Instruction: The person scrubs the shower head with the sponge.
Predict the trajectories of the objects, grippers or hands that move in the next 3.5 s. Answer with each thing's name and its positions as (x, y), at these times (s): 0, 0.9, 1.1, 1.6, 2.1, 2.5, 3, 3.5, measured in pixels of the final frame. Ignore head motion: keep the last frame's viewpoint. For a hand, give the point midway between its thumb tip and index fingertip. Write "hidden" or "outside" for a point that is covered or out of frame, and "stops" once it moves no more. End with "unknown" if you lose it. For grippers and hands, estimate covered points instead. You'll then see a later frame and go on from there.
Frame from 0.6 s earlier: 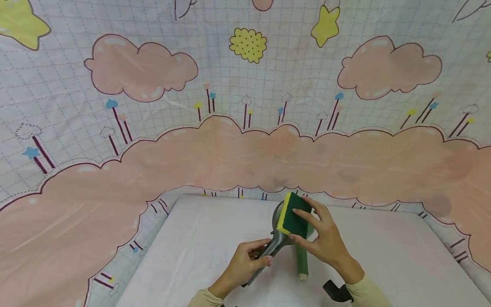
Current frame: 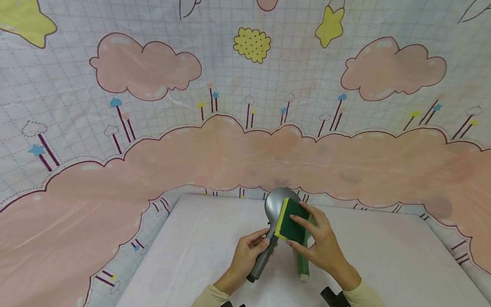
gray shower head: (272, 230) (269, 220) (267, 218) (263, 218) (256, 222) (256, 224) (258, 230) (259, 233)
green and yellow sponge: (292, 221) (283, 236) (282, 239) (292, 240) (317, 234) (332, 237) (337, 243) (336, 244)
left hand: (265, 234) (261, 226) (261, 223) (256, 222) (249, 224) (249, 226) (251, 230) (253, 235)
right hand: (283, 229) (274, 245) (273, 249) (283, 248) (309, 241) (323, 241) (327, 245) (327, 247)

